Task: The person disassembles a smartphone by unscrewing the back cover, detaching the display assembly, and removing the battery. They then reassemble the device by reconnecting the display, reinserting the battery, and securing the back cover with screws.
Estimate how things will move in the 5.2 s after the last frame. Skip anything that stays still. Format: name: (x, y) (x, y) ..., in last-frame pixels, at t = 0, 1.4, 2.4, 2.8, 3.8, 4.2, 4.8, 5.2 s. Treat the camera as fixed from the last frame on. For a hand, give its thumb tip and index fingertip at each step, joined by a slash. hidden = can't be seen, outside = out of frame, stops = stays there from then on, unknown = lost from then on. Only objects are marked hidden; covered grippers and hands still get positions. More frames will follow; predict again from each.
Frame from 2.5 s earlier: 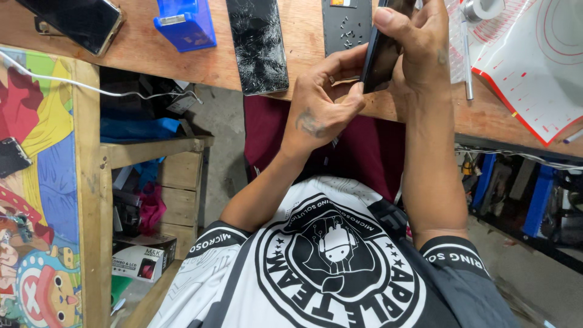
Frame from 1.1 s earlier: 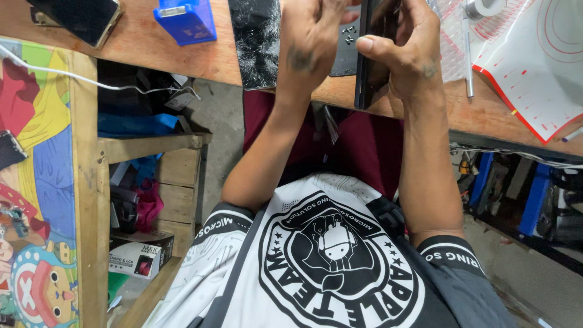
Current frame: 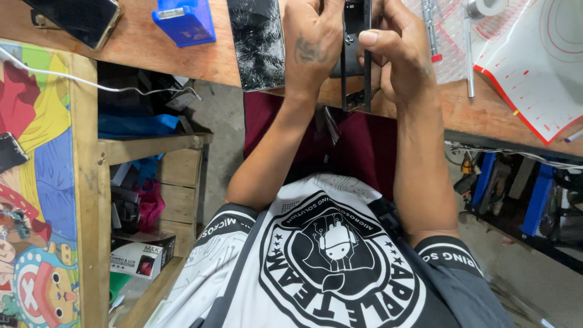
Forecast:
black smartphone body with exposed battery: (368, 47) (371, 52) (356, 55) (353, 57) (350, 62) stops
dark plastic phone midframe: (346, 49) (346, 44) (340, 48) (336, 48) (333, 51) stops
left hand: outside/(337, 31) (359, 22)/outside (350, 8)/(353, 10) (345, 8)/(348, 8) (342, 15)/(346, 17) (341, 17)/(349, 15) (337, 17)/(345, 18) (340, 17)/(348, 14)
right hand: (369, 37)/(363, 23) (380, 30)/outside (359, 40)/(363, 7) (354, 44)/(362, 8) (347, 48)/(361, 11) (348, 50)/(362, 11) (345, 52)/(361, 11) (347, 58)/(367, 3)

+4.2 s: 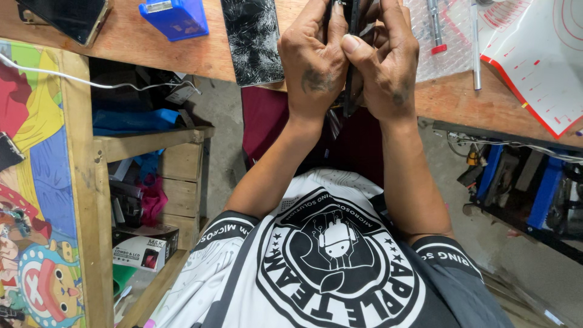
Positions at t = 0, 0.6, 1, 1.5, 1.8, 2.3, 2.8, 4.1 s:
black smartphone body with exposed battery: (351, 55) (349, 54) (348, 54) (347, 55) (348, 55) (347, 54) (348, 56) (369, 51)
right hand: (348, 41)/outside (344, 43)/outside (346, 49)/outside (341, 47)/outside (342, 47)/outside (343, 50)/outside (347, 52)/outside (388, 34)/(363, 11)

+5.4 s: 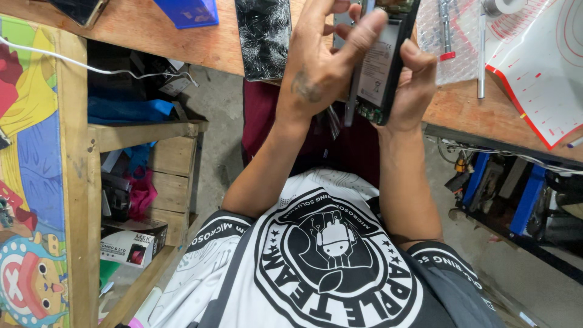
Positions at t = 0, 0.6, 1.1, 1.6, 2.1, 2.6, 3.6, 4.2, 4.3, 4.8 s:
black smartphone body with exposed battery: (382, 55) (384, 52) (369, 57) (369, 66) (368, 71) (369, 71) (369, 60) (355, 53) (356, 52) (349, 48)
dark plastic phone midframe: (358, 59) (381, 50) (370, 53) (369, 61) (371, 61) (372, 61) (368, 57) (356, 52) (358, 50) (401, 44)
left hand: (375, 22)/(364, 2) (326, 25)/(356, 3) (334, 22)/(353, 3) (360, 51)/(365, 7) (359, 51)/(361, 10) (358, 60)/(360, 18) (354, 48)/(357, 2) (306, 27)/outside (307, 25)/outside (308, 30)/outside
right hand: (408, 52)/(372, 25) (435, 32)/(411, 27) (386, 48)/(430, 0) (371, 43)/(378, 40) (385, 57)/(376, 44) (381, 45)/(382, 43) (398, 36)/(400, 37) (349, 125)/(360, 95) (353, 126)/(364, 97) (397, 111)/(419, 77)

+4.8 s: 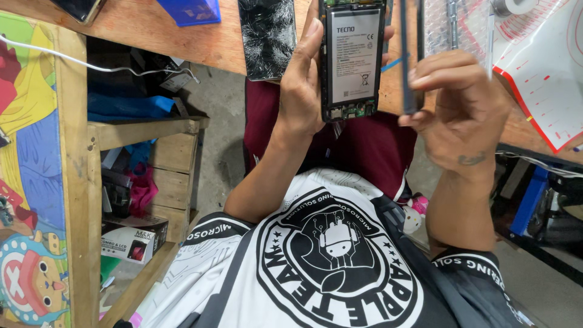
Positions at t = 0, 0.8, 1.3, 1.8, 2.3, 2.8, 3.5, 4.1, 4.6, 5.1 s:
black smartphone body with exposed battery: (353, 47) (341, 49) (350, 53) (354, 59) (369, 62) (372, 64) (361, 73) (366, 72) (369, 68) (363, 59)
dark plastic phone midframe: (410, 49) (480, 24) (478, 23) (469, 12) stops
left hand: (312, 28)/outside (308, 30)/outside (317, 37)/(345, 9) (348, 61)/(356, 16) (358, 85)/(361, 53) (359, 87)/(362, 54) (351, 97)/(358, 50) (352, 79)/(361, 30) (366, 90)/(356, 24) (374, 94)/(348, 22)
right hand: (402, 114)/(425, 79) (516, 60)/(500, 47) (480, 70)/(491, 44) (469, 82)/(483, 67) (404, 40)/(415, 6) (414, 45)/(416, 3) (386, 62)/(415, 11) (378, 59)/(394, 31) (385, 48)/(397, 30) (388, 64)/(390, 62)

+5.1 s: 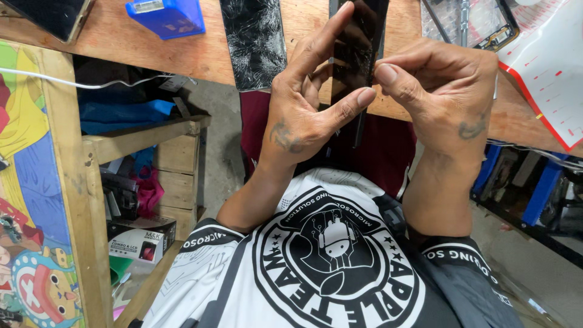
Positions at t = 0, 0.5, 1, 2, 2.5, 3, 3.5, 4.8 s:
black smartphone body with exposed battery: (357, 62) (357, 62) (357, 63) (364, 63) (369, 66) (371, 66) (368, 63) (362, 60)
left hand: (370, 99)/(340, 24) (374, 100)/(342, 23) (374, 101)/(342, 22) (360, 89)/(362, 72) (375, 87)/(372, 70) (369, 77)/(369, 77) (369, 72)/(362, 65) (365, 71)/(360, 59)
right hand: (383, 67)/(386, 64) (381, 69)/(386, 67) (376, 71)/(382, 74) (390, 74)/(403, 41) (394, 88)/(411, 51) (392, 69)/(404, 46) (381, 61)/(389, 43) (382, 63)/(386, 45)

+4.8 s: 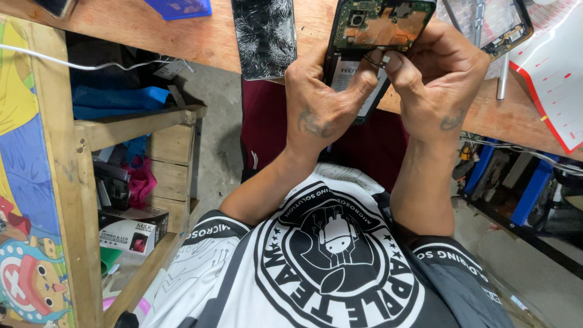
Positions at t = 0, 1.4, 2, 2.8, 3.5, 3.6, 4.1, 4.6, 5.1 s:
left hand: (374, 65)/(370, 52) (373, 54)/(373, 53) (373, 53)/(376, 53) (376, 52)/(375, 45) (379, 62)/(375, 53) (379, 61)/(375, 52) (380, 63)/(375, 54) (380, 63)/(376, 53) (366, 53)/(369, 54)
right hand: (393, 57)/(397, 38) (395, 64)/(395, 24) (404, 55)/(401, 23) (394, 45)/(399, 13) (401, 51)/(404, 20) (401, 49)/(403, 20) (401, 47)/(403, 22) (403, 51)/(404, 26) (394, 50)/(392, 23)

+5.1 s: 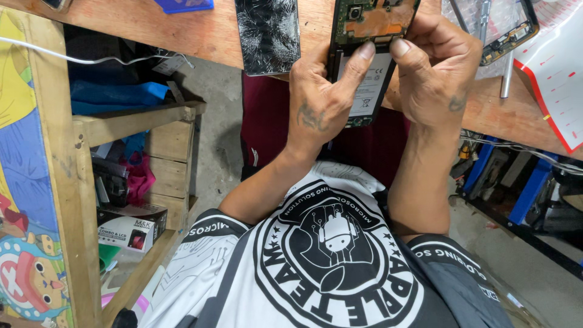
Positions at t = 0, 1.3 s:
left hand: (370, 50)/(372, 50) (361, 60)/(357, 3)
right hand: (398, 47)/(396, 19) (349, 92)/(377, 10)

